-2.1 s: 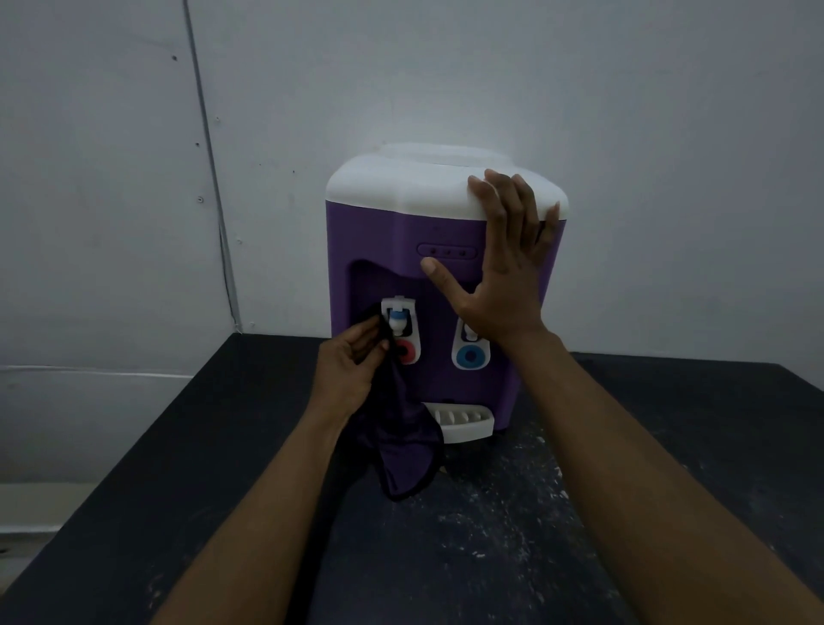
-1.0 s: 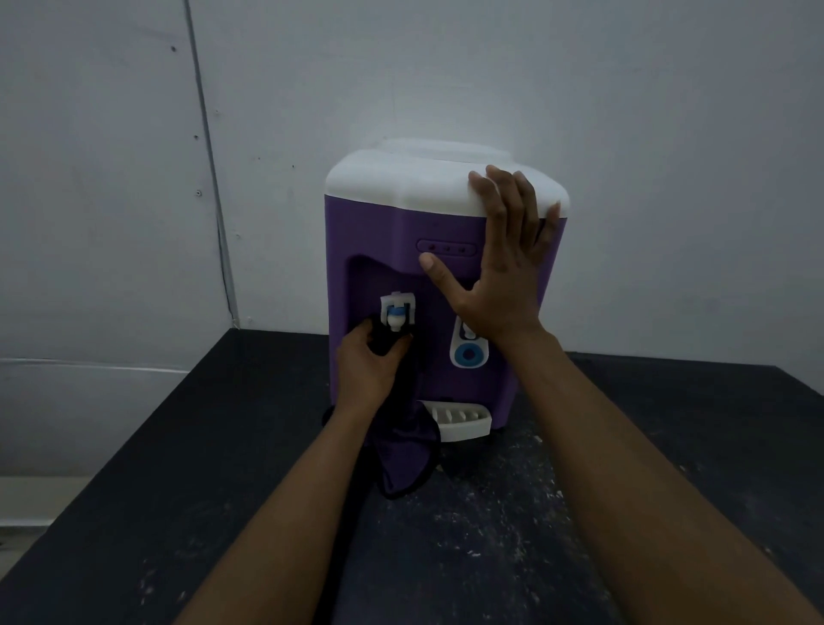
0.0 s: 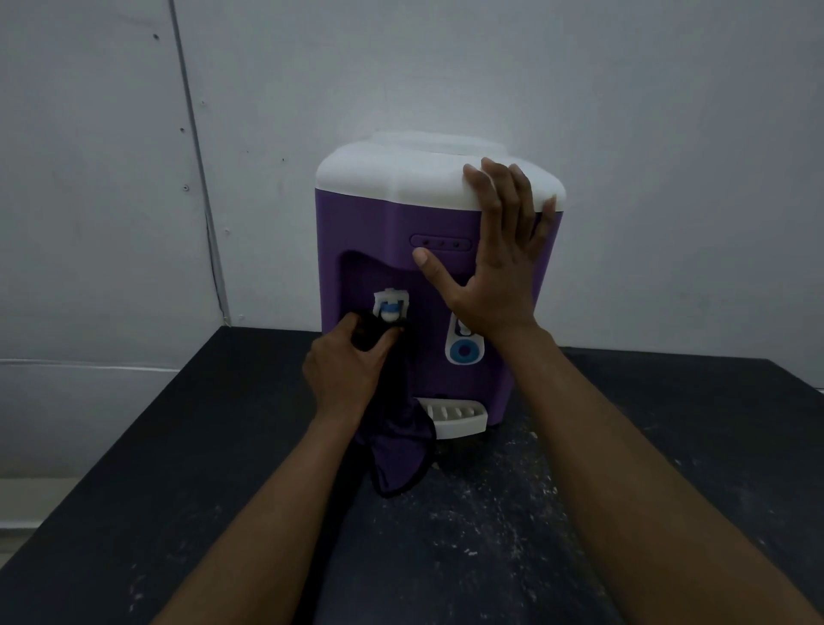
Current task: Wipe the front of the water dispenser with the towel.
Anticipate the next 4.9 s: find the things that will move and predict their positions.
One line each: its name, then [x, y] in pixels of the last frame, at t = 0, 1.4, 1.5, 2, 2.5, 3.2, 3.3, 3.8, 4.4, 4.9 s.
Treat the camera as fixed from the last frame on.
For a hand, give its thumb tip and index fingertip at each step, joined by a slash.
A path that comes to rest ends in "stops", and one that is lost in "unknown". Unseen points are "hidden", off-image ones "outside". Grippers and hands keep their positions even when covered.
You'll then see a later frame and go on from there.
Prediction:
dark purple towel: [393, 419] [404, 396] [403, 395] [404, 392] [393, 400] [396, 397] [395, 398] [399, 400] [403, 416] [403, 417]
left hand: [399, 324]/[376, 331] [395, 281]/[378, 312] [400, 280]/[379, 312] [397, 281]/[377, 298] [404, 318]/[383, 287] [409, 326]/[383, 294] [408, 333]/[383, 300] [381, 295]/[376, 337] [411, 338]/[402, 331] [408, 332]/[403, 320]

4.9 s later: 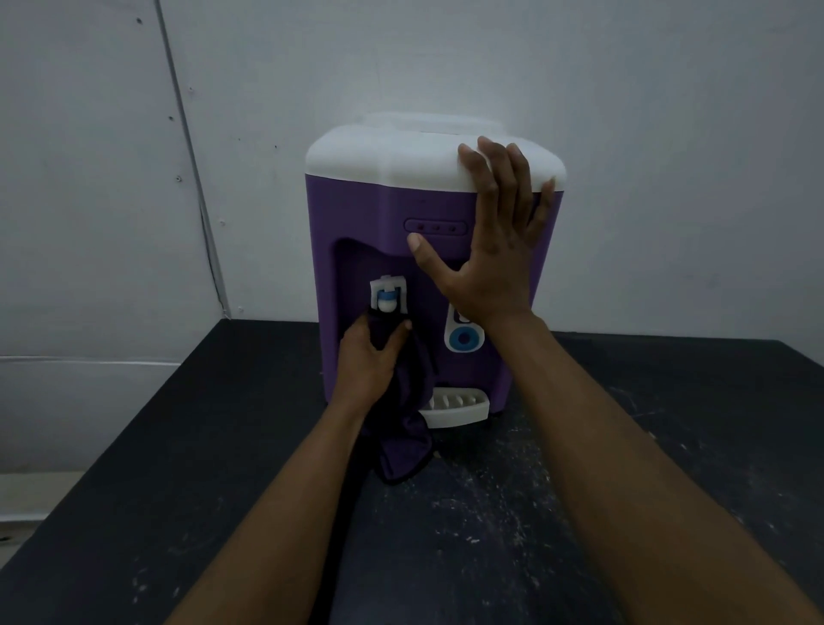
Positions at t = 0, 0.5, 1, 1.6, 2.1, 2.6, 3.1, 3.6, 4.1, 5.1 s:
dark purple towel: [403, 406] [400, 406] [391, 401] [401, 402] [398, 404] [386, 405] [426, 401] [456, 337] [459, 361] [466, 377]
left hand: [406, 321]/[401, 308] [390, 323]/[393, 341] [364, 298]/[386, 337] [397, 311]/[396, 345] [394, 322]/[392, 351] [379, 312]/[351, 324] [463, 317]/[419, 309] [455, 192]/[428, 144] [448, 194]/[424, 143] [446, 195]/[424, 142]
right hand: [415, 229]/[474, 158] [416, 231]/[475, 157] [416, 230]/[475, 158] [417, 230]/[476, 158] [417, 230]/[474, 158] [420, 236]/[472, 163] [495, 323]/[488, 306] [487, 285]/[488, 276] [482, 287]/[475, 286] [489, 311]/[481, 318]

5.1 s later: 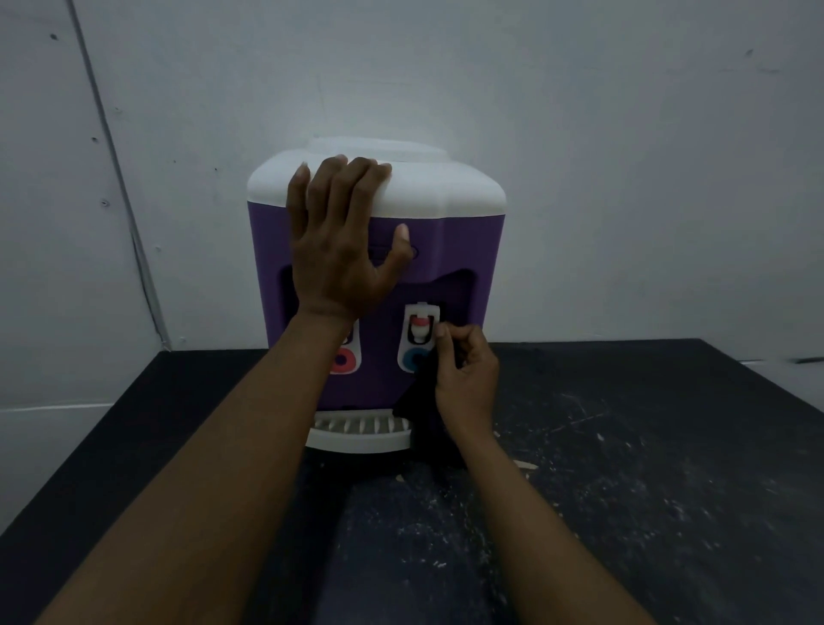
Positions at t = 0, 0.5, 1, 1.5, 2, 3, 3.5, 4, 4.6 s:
dark purple towel: [425, 397] [422, 397] [422, 392] [406, 404] [400, 406] [407, 396] [404, 384] stops
right hand: [443, 330]/[436, 338] [437, 339]/[435, 335] [442, 328]/[438, 326] [423, 363]/[423, 360] [414, 367]/[417, 353] [436, 358]/[440, 352] [416, 336]/[424, 334] [417, 337]/[434, 329] [413, 335]/[431, 331]

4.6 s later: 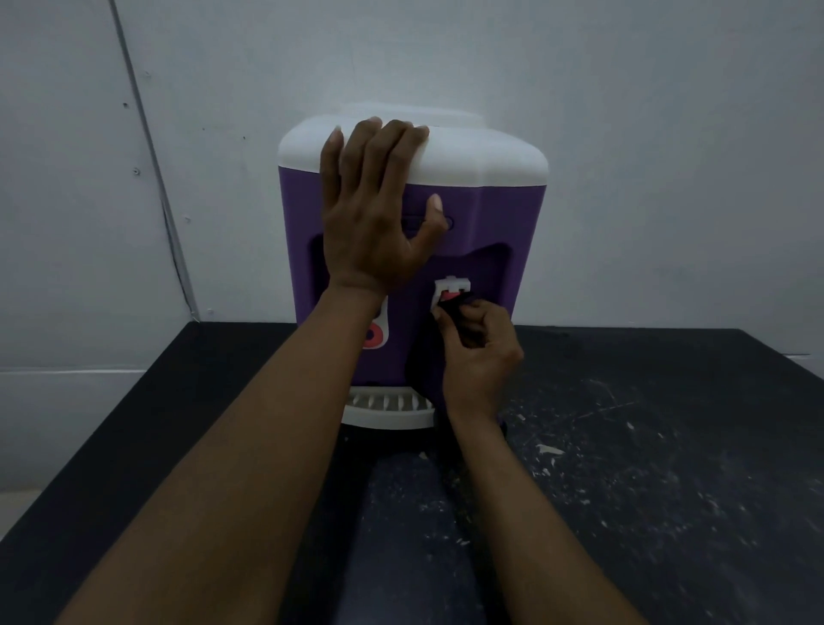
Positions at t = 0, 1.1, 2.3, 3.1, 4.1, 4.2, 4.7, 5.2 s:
dark purple towel: [431, 361] [431, 353] [422, 379] [475, 422] [456, 383] [457, 385] [449, 379] [447, 373]
right hand: [442, 312]/[460, 309] [443, 290]/[450, 293] [445, 314]/[447, 321] [415, 329]/[424, 309] [432, 302]/[440, 274] [432, 308]/[440, 272] [450, 291]/[452, 278] [474, 302]/[466, 310]

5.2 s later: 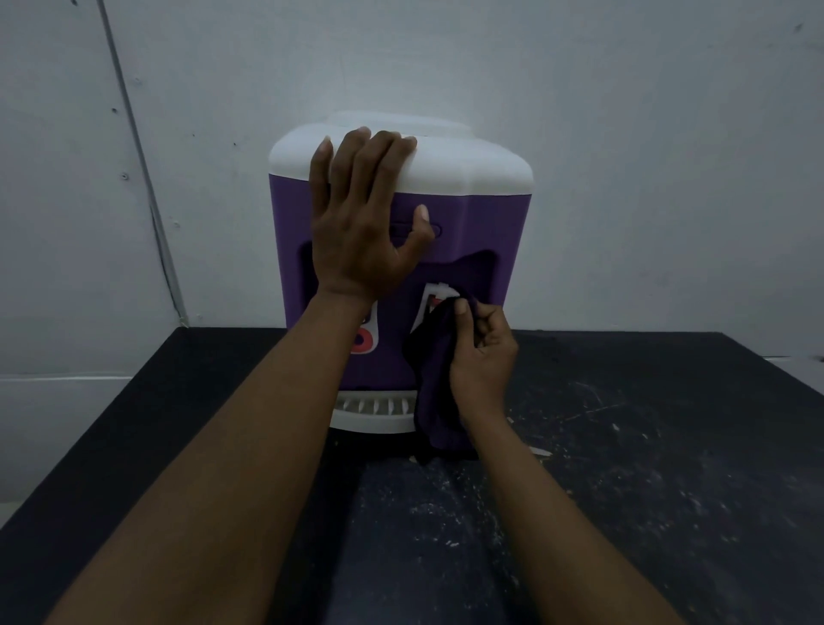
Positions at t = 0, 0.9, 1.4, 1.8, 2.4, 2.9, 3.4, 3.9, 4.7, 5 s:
dark purple towel: [436, 376] [414, 391] [425, 387] [430, 403] [434, 399] [445, 383] [378, 388] [335, 389] [408, 391] [337, 403]
white plastic drip tray: [379, 411] [379, 411] [379, 411] [379, 411] [379, 411] [385, 425] [393, 475] [385, 474] stops
left hand: [413, 202]/[392, 142] [413, 201]/[390, 145] [413, 202]/[392, 143] [417, 205]/[398, 135] [390, 392]/[393, 355] [374, 439]/[378, 404] [363, 496]/[368, 454] [298, 375]/[298, 345] [313, 384]/[295, 349] [313, 385]/[298, 347]
right hand: [463, 306]/[454, 314] [417, 325]/[443, 333] [453, 335]/[437, 349] [457, 370]/[453, 362] [435, 419]/[442, 377] [444, 391]/[456, 357] [392, 410]/[382, 359] [347, 400]/[333, 359] [415, 413]/[395, 376] [349, 407]/[325, 377]

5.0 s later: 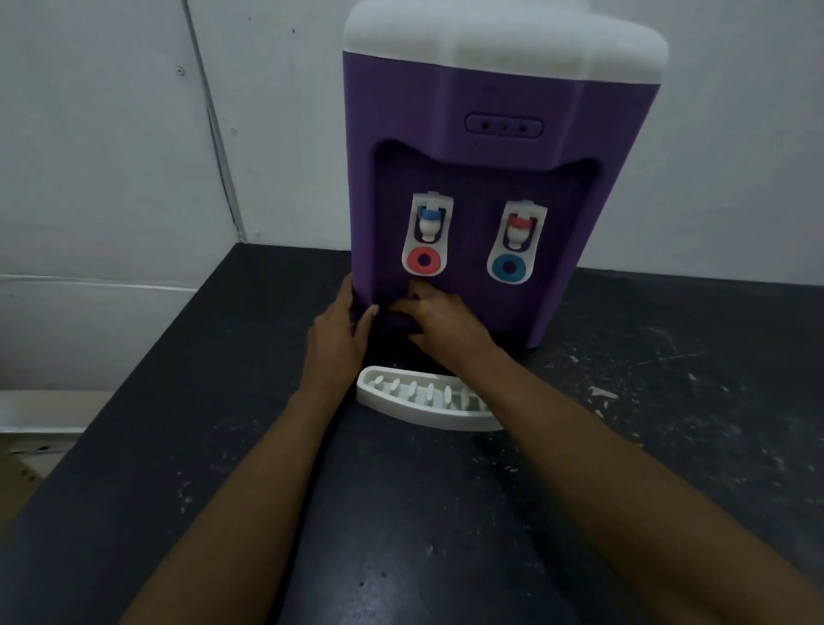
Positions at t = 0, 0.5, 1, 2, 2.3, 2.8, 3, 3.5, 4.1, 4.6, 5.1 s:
dark purple towel: [397, 327] [477, 327] [462, 325] [487, 330] [483, 335] [487, 336] [483, 333] [499, 346] [525, 321] [524, 320] [516, 331]
left hand: [374, 306]/[359, 267] [375, 310]/[356, 270] [372, 311]/[358, 265] [373, 312]/[358, 269] [373, 311]/[361, 269] [373, 311]/[360, 266] [377, 313]/[361, 270] [495, 348]/[485, 312] [537, 318]/[511, 310] [534, 313]/[508, 317] [515, 330]/[496, 314]
right hand: [408, 332]/[385, 300] [494, 335]/[469, 306] [480, 337]/[462, 301] [512, 321]/[498, 311] [516, 329]/[506, 326] [506, 345]/[502, 330] [492, 351]/[485, 306] [549, 337]/[550, 308] [554, 334]/[552, 311] [555, 332]/[553, 311] [548, 340]/[553, 312]

